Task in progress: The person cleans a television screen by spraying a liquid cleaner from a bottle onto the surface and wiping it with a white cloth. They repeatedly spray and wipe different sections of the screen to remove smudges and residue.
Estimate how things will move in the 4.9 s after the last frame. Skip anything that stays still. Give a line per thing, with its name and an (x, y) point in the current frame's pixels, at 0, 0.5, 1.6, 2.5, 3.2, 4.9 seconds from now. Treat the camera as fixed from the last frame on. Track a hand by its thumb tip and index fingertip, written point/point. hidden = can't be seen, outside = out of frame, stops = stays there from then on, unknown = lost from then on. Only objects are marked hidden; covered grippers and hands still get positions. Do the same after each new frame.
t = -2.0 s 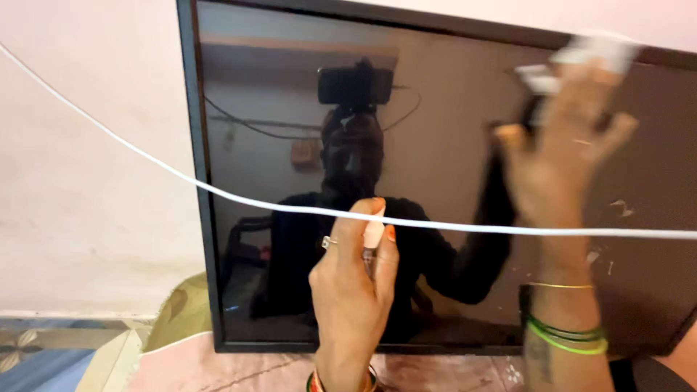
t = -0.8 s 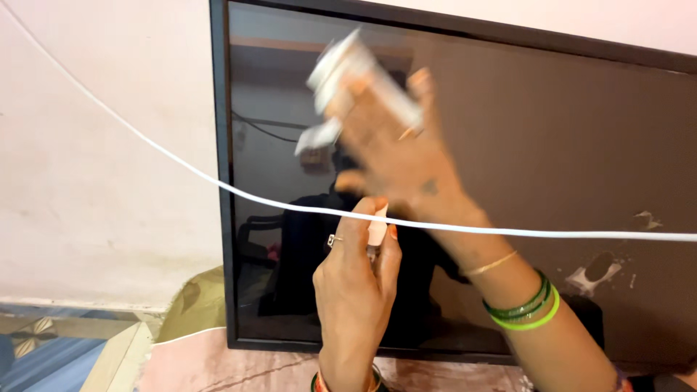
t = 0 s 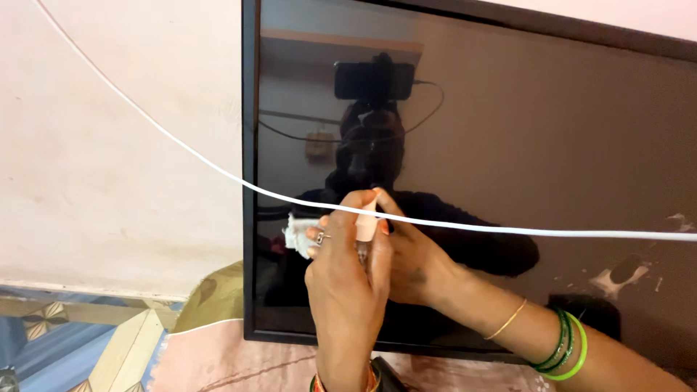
white cloth: (302, 235) (310, 155) (261, 299) (474, 34) (279, 187) (632, 175)
small spray bottle with white nozzle: (365, 235) (348, 240) (334, 259) (359, 247) (401, 260) (476, 250)
left hand: (379, 225)/(364, 193) (363, 228)/(345, 198) (354, 247)/(335, 216) (380, 235)/(365, 206) (415, 260)/(411, 222) (490, 245)/(486, 212)
right hand: (347, 258)/(332, 213) (341, 208)/(322, 160) (306, 301)/(279, 251) (437, 110)/(510, 17) (303, 252)/(271, 197) (594, 205)/(612, 186)

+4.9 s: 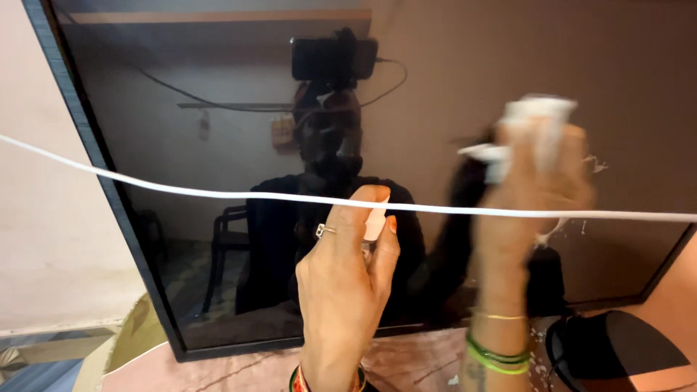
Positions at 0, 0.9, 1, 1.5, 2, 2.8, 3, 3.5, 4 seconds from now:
white cloth: (534, 122) (629, 178) (616, 185) (403, 167) (519, 115) (375, 125) (259, 163) (582, 104) (660, 149)
small spray bottle with white nozzle: (371, 233) (380, 224) (381, 222) (373, 225) (350, 221) (330, 227) (319, 232) (387, 225) (389, 223)
left hand: (388, 225)/(374, 190) (396, 213)/(384, 186) (397, 212)/(385, 185) (388, 217)/(376, 184) (368, 210)/(349, 180) (349, 214)/(328, 183) (342, 217)/(317, 185) (404, 218)/(389, 186) (409, 213)/(394, 182)
right hand: (503, 160)/(516, 137) (604, 194)/(633, 167) (602, 192)/(635, 169) (440, 237)/(412, 196) (482, 171)/(499, 143) (377, 185)/(395, 142) (299, 213)/(315, 154) (502, 165)/(560, 118) (581, 170)/(636, 153)

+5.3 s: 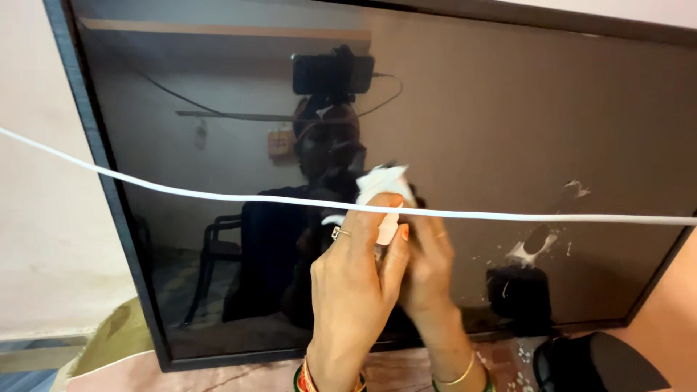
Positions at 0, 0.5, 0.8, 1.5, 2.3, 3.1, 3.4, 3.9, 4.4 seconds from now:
white cloth: (381, 185) (615, 205) (450, 167) (617, 180) (649, 201) (604, 171) (564, 155) (605, 168) (443, 179)
small spray bottle with white nozzle: (384, 237) (383, 236) (383, 241) (414, 238) (409, 238) (424, 241) stops
left hand: (403, 230)/(391, 197) (403, 227)/(391, 197) (403, 230)/(390, 198) (429, 234)/(424, 203) (425, 231)/(417, 201) (440, 238)/(432, 205) (441, 239)/(433, 208) (436, 232)/(429, 202) (435, 234)/(427, 202)
right hand: (398, 222)/(405, 198) (608, 211)/(638, 199) (453, 205)/(457, 185) (592, 198)/(620, 178) (619, 205)/(629, 193) (571, 203)/(586, 176) (527, 197)/(537, 175) (568, 196)/(607, 174) (445, 223)/(446, 185)

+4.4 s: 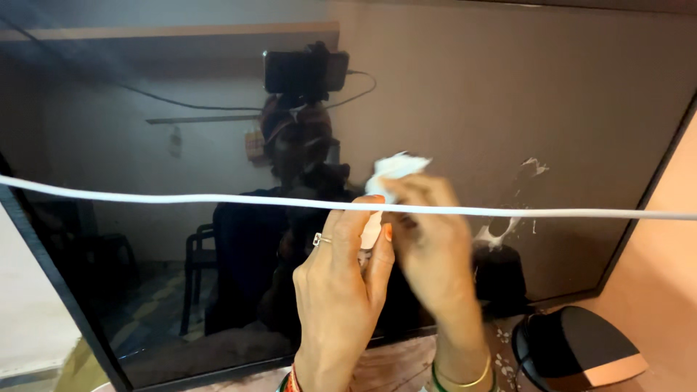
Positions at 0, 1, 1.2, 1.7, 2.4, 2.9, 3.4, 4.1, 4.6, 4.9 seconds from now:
white cloth: (395, 171) (395, 149) (544, 147) (422, 139) (532, 138) (460, 95) (277, 86) (221, 23) (633, 4) (514, 11)
small spray bottle with white nozzle: (368, 241) (363, 240) (354, 239) (349, 239) (343, 238) (323, 238) (310, 234) (330, 234) (370, 234) (382, 237)
left hand: (385, 231)/(370, 199) (381, 231)/(367, 199) (373, 228)/(357, 198) (369, 227)/(350, 198) (362, 226)/(342, 197) (345, 225)/(324, 195) (332, 221)/(311, 192) (352, 221)/(332, 192) (390, 229)/(375, 196) (400, 229)/(387, 200)
right hand: (403, 216)/(397, 177) (393, 205)/(388, 168) (510, 168)/(542, 144) (411, 184)/(426, 143) (499, 169)/(528, 141) (440, 145)/(458, 111) (304, 144)/(289, 112) (272, 97)/(231, 51) (592, 59)/(623, 10) (480, 92)/(499, 41)

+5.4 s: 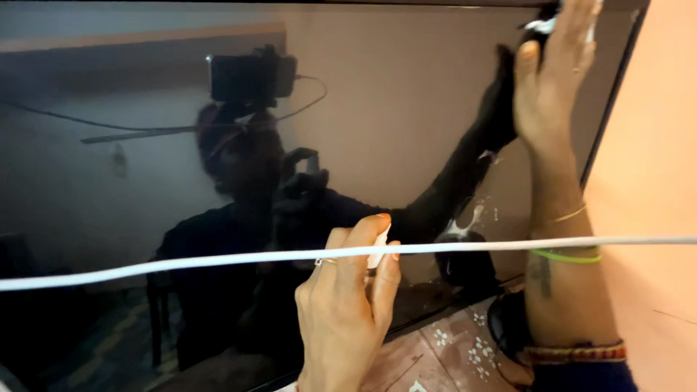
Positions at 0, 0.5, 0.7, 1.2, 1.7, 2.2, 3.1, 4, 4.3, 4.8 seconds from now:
white cloth: (547, 24) (623, 15) (621, 24) (455, 75) (487, 123) (601, 91) (527, 147) (490, 201) (484, 209) (468, 181)
small spray bottle with white nozzle: (376, 256) (384, 256) (394, 253) (401, 253) (400, 254) (400, 251) (398, 238) (405, 241) (406, 242) (398, 240)
left hand: (394, 247)/(379, 220) (403, 252)/(387, 222) (412, 253)/(398, 224) (418, 253)/(405, 225) (418, 249)/(402, 217) (415, 245)/(403, 216) (405, 238)/(397, 214) (414, 240)/(404, 213) (415, 241)/(406, 214) (411, 240)/(399, 211)
right hand: (523, 46)/outside (607, 27)/outside (577, 47)/(622, 17) (416, 161)/(448, 97) (473, 174)/(480, 140) (555, 133)/(592, 98) (477, 212)/(513, 162) (457, 257)/(490, 203) (468, 265)/(486, 212) (455, 244)/(464, 190)

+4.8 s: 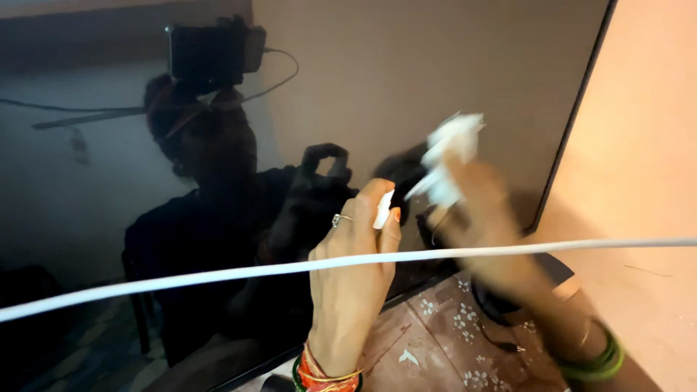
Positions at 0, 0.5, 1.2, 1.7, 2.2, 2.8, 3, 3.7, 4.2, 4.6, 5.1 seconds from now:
white cloth: (450, 150) (581, 81) (595, 20) outside (609, 38) (404, 123) (490, 116) (439, 172) (397, 146) (528, 130) (430, 154)
left hand: (394, 214)/(381, 185) (396, 212)/(383, 184) (396, 212)/(381, 186) (392, 214)/(378, 186) (396, 215)/(380, 187) (404, 217)/(387, 188) (407, 218)/(391, 190) stops
right hand: (438, 216)/(446, 160) (546, 107)/(551, 96) (543, 57)/(565, 29) outside (576, 26)/(598, 21) (416, 165)/(411, 138) (477, 152)/(485, 130) (451, 178)/(445, 167) (412, 174)/(411, 154) (510, 150)/(532, 120) (445, 177)/(442, 151)

